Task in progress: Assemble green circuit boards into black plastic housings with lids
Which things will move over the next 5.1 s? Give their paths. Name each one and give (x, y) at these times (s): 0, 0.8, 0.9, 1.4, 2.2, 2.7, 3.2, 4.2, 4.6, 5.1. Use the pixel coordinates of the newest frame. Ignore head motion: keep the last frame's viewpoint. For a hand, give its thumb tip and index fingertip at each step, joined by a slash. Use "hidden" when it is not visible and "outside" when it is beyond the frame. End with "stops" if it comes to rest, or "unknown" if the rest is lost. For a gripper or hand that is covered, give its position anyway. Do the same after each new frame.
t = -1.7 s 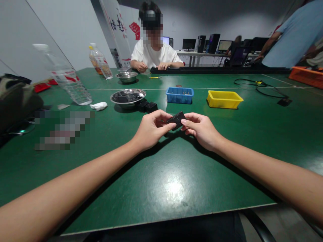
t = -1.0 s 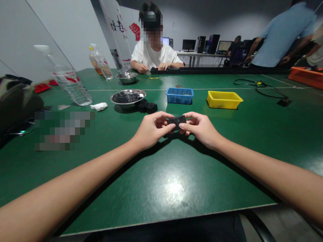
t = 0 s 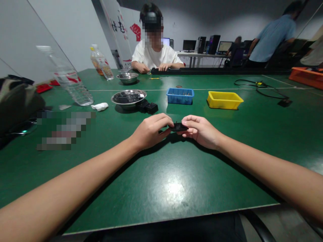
black plastic lid: (179, 127) (182, 122) (184, 121) (184, 120) (184, 121) (183, 119) (181, 123) (178, 124) stops
black housing with green circuit board: hidden (162, 122) (162, 121) (164, 121) (166, 123) (167, 125) (168, 125) hidden hidden hidden
left hand: (170, 128)/(172, 129) (163, 126)/(163, 112) (162, 127)/(162, 114) (163, 125)/(164, 118) (165, 129)/(166, 121) (168, 131)/(167, 122) (176, 128)/(175, 117) (176, 127)/(172, 124) (177, 132)/(176, 117) (177, 131)/(175, 120)
right hand: (180, 122)/(184, 122) (183, 125)/(185, 120) (184, 123)/(187, 119) (183, 129)/(187, 119) (184, 125)/(187, 123) (184, 123)/(186, 124) (180, 128)/(184, 128) (179, 127)/(184, 125) (180, 125)/(184, 119) (180, 133)/(177, 125)

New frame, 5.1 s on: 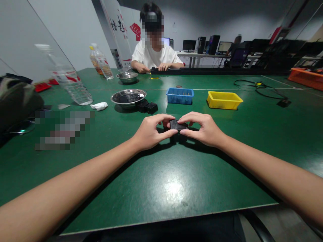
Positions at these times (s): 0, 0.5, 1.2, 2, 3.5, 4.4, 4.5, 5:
black plastic lid: (178, 124) (186, 116) (186, 116) (187, 116) (181, 122) (182, 128) stops
black housing with green circuit board: hidden (168, 125) (160, 115) stops
left hand: (177, 131)/(175, 120) (170, 130)/(171, 121) (160, 108)/(160, 117) (158, 108)/(159, 117) (161, 111)/(162, 116) stops
right hand: (180, 133)/(177, 125) (186, 116)/(186, 116) (186, 116)/(187, 116) (187, 114)/(188, 116) (182, 130)/(183, 126) (183, 132)/(184, 130) stops

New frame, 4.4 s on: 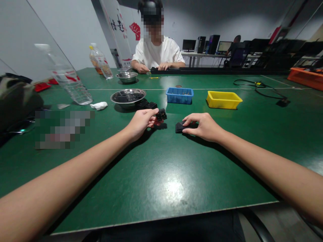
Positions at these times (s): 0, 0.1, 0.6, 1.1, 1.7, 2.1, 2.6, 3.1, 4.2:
black plastic lid: (182, 127) (182, 127) (181, 127) (185, 110) (182, 117) (183, 115) (180, 117) (177, 119) (176, 121)
black housing with green circuit board: (161, 115) (161, 115) (161, 115) (161, 116) (162, 116) (167, 119) (175, 125) stops
left hand: (160, 110)/(161, 116) (160, 110)/(161, 116) (161, 110)/(160, 117) (161, 112)/(161, 118) (162, 112)/(160, 119) (168, 121)/(167, 118) (175, 132)/(172, 115) (177, 133)/(175, 115) (176, 131)/(173, 111)
right hand: (183, 132)/(183, 129) (183, 132)/(184, 130) (183, 132)/(184, 130) (187, 117)/(182, 109) (183, 124)/(186, 122) (185, 120)/(187, 119) (182, 126)/(184, 123) (180, 126)/(182, 123) (179, 128)/(180, 125)

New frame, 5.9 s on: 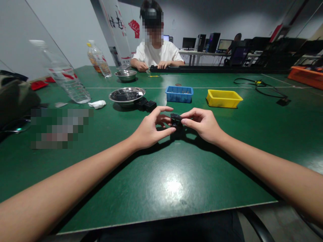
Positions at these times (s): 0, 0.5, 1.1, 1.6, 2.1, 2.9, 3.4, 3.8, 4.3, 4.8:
black plastic lid: (178, 117) (179, 117) (178, 119) (177, 122) (176, 121) (179, 121) (177, 119) (177, 120) (177, 123) (176, 123)
left hand: (176, 130)/(173, 112) (176, 130)/(173, 112) (176, 131)/(173, 113) (176, 130)/(172, 112) (176, 130)/(174, 114) (176, 130)/(176, 113) (177, 128)/(176, 120) (177, 130)/(175, 122) (176, 127)/(175, 124) (177, 128)/(175, 124)
right hand: (180, 123)/(182, 120) (182, 120)/(182, 119) (181, 118)/(183, 121) (180, 124)/(180, 123) (179, 129)/(179, 125) (180, 123)/(175, 119) (177, 128)/(177, 118) (178, 130)/(176, 119) (177, 132)/(174, 123) (177, 130)/(173, 124)

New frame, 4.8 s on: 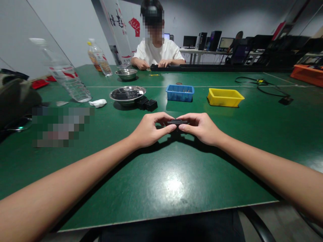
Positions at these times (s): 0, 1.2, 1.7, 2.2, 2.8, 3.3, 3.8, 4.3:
black plastic lid: (177, 122) (178, 126) (177, 126) (176, 126) (177, 127) (177, 122) (177, 122) (178, 129)
left hand: (177, 127)/(176, 123) (174, 131)/(168, 131) (175, 130)/(176, 122) (176, 131)/(175, 125) (176, 126)/(176, 124) (178, 128)/(176, 122) (178, 130)/(178, 120) (177, 134)/(179, 121)
right hand: (178, 129)/(174, 123) (180, 129)/(176, 122) (180, 131)/(175, 121) (179, 132)/(175, 125) (179, 128)/(175, 125) (179, 130)/(177, 120) (179, 132)/(176, 116) (181, 132)/(176, 121)

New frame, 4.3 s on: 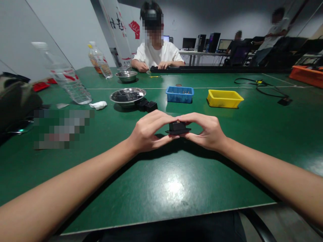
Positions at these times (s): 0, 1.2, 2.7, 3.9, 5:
black plastic lid: (178, 131) (177, 131) (178, 122) (178, 126) (179, 128)
left hand: (177, 136)/(179, 123) (178, 136)/(178, 123) (179, 132)/(178, 120) (174, 131)/(171, 129) (175, 132)/(169, 131)
right hand: (181, 134)/(176, 123) (182, 135)/(174, 124) (180, 125)/(177, 120) (182, 131)/(184, 129) (181, 133)/(177, 125)

